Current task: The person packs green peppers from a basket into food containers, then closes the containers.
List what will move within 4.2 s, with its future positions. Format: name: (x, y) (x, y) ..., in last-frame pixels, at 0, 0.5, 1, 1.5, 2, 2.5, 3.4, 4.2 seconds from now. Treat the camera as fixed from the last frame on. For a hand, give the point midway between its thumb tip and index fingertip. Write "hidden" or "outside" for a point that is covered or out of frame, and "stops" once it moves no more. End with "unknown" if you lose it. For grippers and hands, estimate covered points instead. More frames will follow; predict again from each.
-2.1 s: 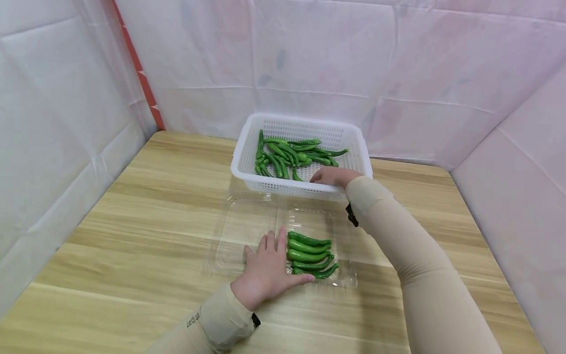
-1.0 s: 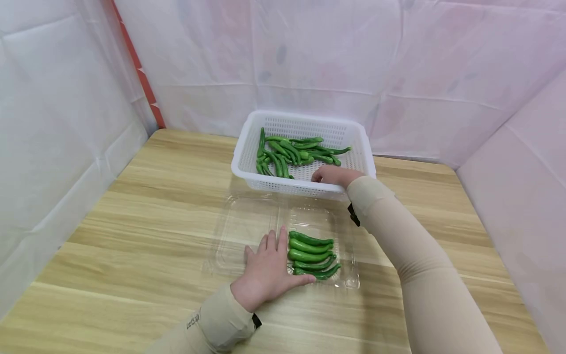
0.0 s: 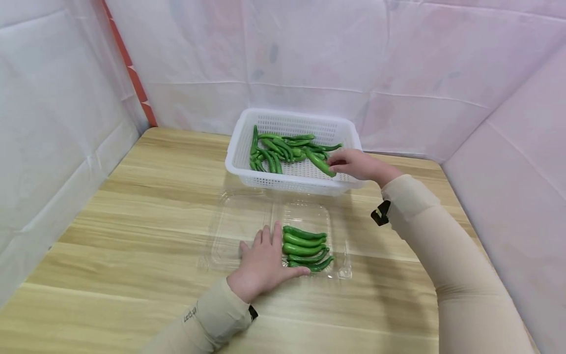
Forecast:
light green pepper: (319, 163) (315, 185) (302, 221) (301, 226) (302, 227) stops
right hand: (337, 168) (335, 191) (326, 228) (324, 234) (323, 233) (317, 224) (316, 167) unknown

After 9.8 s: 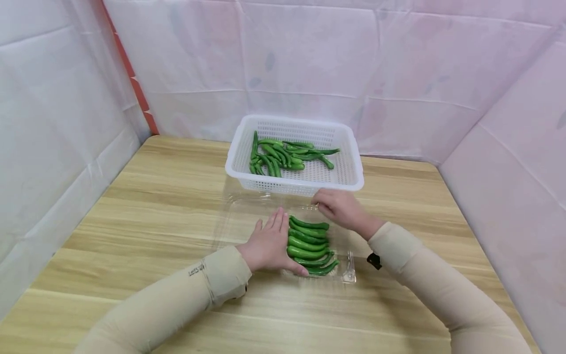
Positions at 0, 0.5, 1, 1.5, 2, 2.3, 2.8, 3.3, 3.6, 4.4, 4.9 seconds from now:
curved green pepper: (321, 158) (321, 158) (321, 158) (321, 158) (314, 160) (321, 163) (321, 164) (315, 195) (310, 209) (306, 217) (308, 219)
right hand: (325, 202) (342, 158) (336, 165) (337, 170) (338, 177) (342, 172) (341, 167) (336, 202) (327, 214) (325, 216) (342, 167)

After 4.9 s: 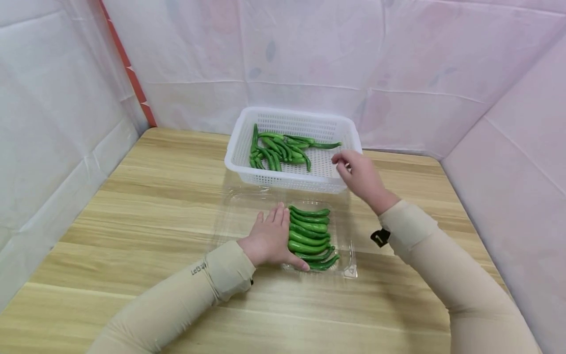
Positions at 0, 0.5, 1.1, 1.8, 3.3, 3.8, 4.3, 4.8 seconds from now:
long tapered green pepper: (325, 146) (325, 146) (323, 146) (321, 146) (319, 151) (320, 155) (319, 150) (314, 171)
right hand: (345, 162) (349, 147) (355, 159) (342, 160) (336, 164) (339, 167) (342, 155) (337, 179)

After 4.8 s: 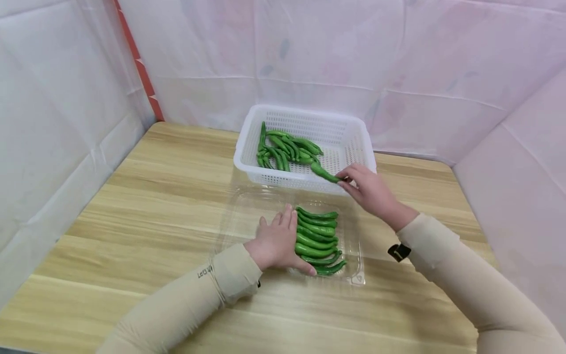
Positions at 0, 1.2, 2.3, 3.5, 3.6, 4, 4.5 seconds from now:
long tapered green pepper: (324, 173) (312, 209) (317, 209) stops
right hand: (347, 182) (332, 214) (338, 172) (316, 169) (316, 168) (314, 172) (329, 170)

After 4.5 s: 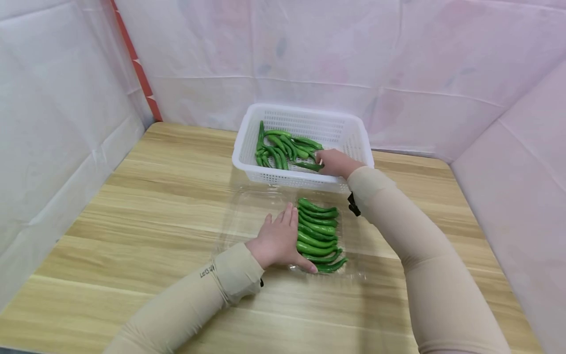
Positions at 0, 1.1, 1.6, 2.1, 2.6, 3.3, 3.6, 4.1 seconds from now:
green pepper: (308, 165) (322, 194) (318, 201) stops
right hand: (328, 168) (348, 198) (342, 204) (343, 206) (342, 199) (350, 193) (349, 194) unknown

